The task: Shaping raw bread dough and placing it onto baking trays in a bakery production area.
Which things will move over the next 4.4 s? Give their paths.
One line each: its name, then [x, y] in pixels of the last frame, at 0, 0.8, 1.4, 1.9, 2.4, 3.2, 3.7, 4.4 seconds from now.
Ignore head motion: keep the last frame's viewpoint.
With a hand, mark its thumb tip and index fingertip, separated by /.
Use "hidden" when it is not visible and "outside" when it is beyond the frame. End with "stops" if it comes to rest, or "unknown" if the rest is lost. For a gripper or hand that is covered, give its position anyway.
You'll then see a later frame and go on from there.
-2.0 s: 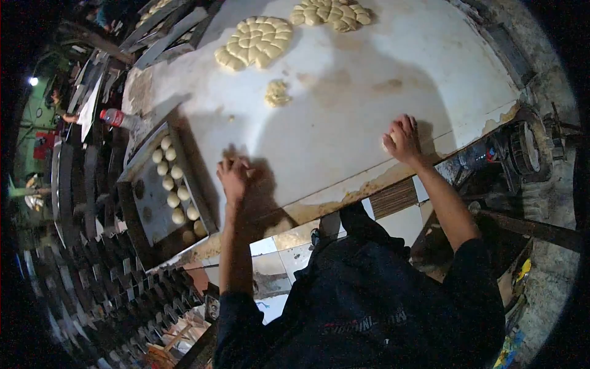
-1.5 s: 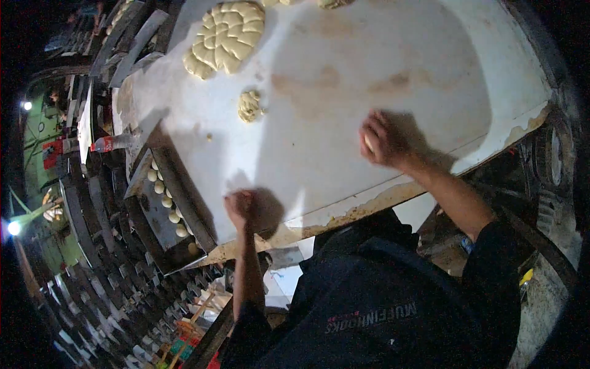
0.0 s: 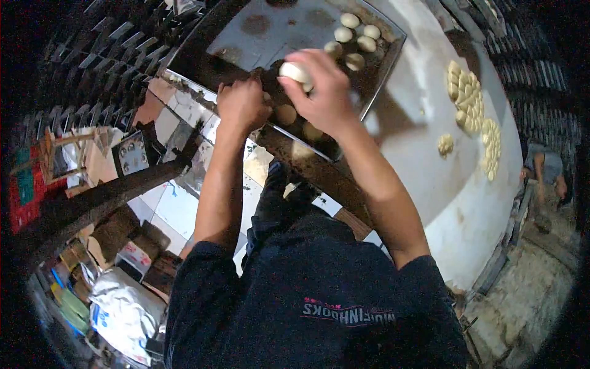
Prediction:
small dough piece: [295, 75] hidden hidden [282, 81] stops
small dough piece: hidden [433, 39] [408, 136] [387, 270] [395, 203] [377, 163] [367, 146] [368, 130]
small dough piece: hidden [422, 40] [396, 136] [386, 261] [415, 307] [424, 243] [426, 201] [428, 198]
left hand: [259, 106]/[250, 89] [430, 48]/[422, 47] [408, 127]/[405, 123] [381, 269]/[383, 262] [401, 181]/[401, 174] [376, 183]/[381, 174] [364, 161]/[369, 155] [356, 128]/[370, 111]
right hand: [295, 88]/[296, 67] [443, 207]/[444, 208] [450, 195]/[448, 199] [383, 274]/[390, 262] [424, 317]/[425, 310] [422, 214]/[426, 212] [432, 195]/[435, 195] [434, 188]/[429, 188]

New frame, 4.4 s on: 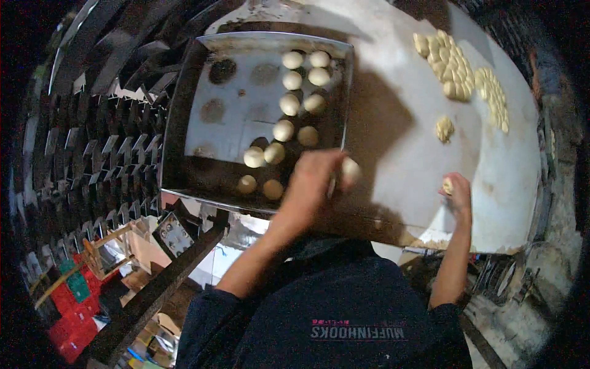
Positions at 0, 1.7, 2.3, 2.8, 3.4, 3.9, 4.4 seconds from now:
small dough piece: [348, 172] [270, 131] [270, 131] [270, 131] [270, 131] [270, 131] hidden
small dough piece: [447, 186] [281, 110] [281, 110] [281, 110] [281, 110] [281, 110] hidden
small dough piece: hidden [369, 88] [386, 189] [400, 139] hidden hidden [273, 75]
small dough piece: hidden [386, 86] [429, 208] [466, 189] [468, 182] [469, 176] [430, 179]
left hand: [335, 176]/[342, 153] [381, 97]/[382, 90] [390, 189]/[388, 178] [403, 149]/[402, 137] [402, 158]/[402, 152] [420, 159]/[422, 150] [282, 97]/[270, 79]
right hand: [448, 176]/[444, 177] [462, 208]/[463, 211] [429, 207]/[438, 206] [463, 187]/[468, 189] [457, 176]/[461, 176] [467, 167]/[469, 167] [433, 171]/[427, 169]

